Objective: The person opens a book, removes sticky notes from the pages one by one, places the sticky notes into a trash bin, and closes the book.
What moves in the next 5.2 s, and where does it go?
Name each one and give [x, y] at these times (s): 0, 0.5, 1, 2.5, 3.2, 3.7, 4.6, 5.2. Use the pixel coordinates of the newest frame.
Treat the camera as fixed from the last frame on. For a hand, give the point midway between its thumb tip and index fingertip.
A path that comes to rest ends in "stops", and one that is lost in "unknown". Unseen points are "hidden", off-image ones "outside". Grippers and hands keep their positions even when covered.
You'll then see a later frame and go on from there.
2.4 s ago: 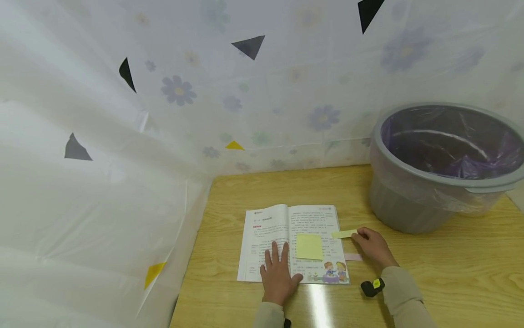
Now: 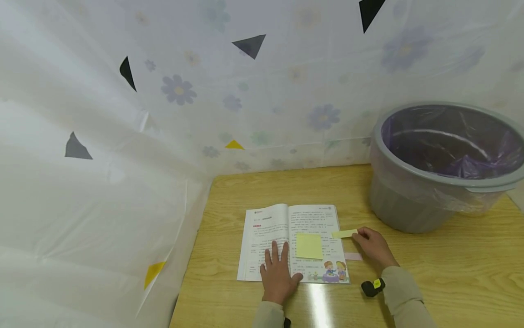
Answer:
narrow yellow sticky note strip: [345, 233] [345, 234] [345, 233] hidden [463, 169] [460, 170] hidden hidden

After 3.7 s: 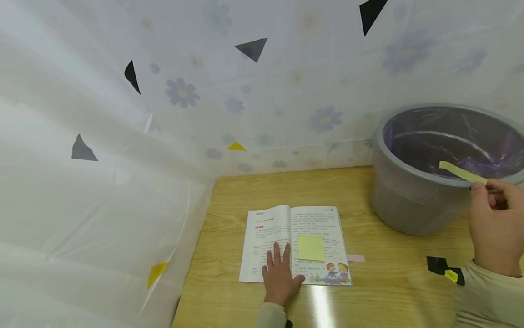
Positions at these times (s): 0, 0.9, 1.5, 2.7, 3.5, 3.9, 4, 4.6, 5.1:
right hand: [483, 180] [478, 184] [478, 198] [357, 239] [334, 251] [329, 254] [329, 254] [326, 255] [320, 254]

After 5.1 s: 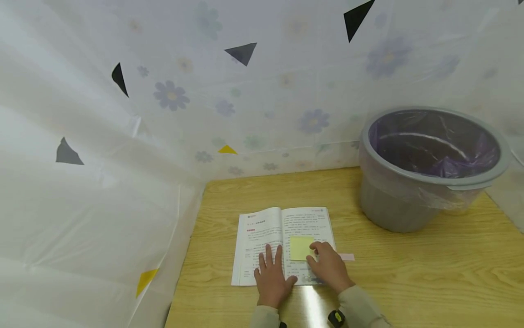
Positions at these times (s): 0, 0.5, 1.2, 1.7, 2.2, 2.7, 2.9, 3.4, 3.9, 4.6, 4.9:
right hand: [312, 254] [308, 253] [309, 250] [309, 246] [308, 247] [308, 248] [308, 248] [308, 247] [310, 243] stops

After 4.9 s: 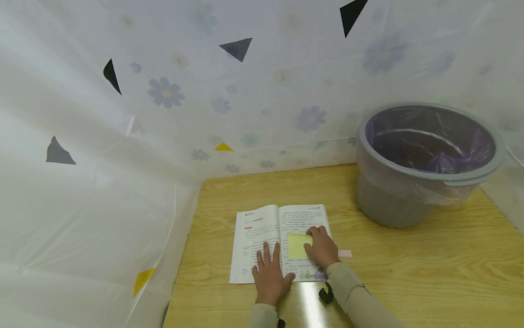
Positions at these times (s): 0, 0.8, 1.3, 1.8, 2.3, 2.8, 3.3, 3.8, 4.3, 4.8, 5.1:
square yellow sticky note: [300, 246] [300, 246] [300, 246] [300, 246] [299, 246] [299, 248] [299, 249] [300, 247] [316, 232] [357, 202] [400, 182]
right hand: [309, 239] [309, 239] [309, 239] [310, 238] [310, 239] [310, 240] [311, 240] [314, 239] [334, 224] [384, 201] [433, 180]

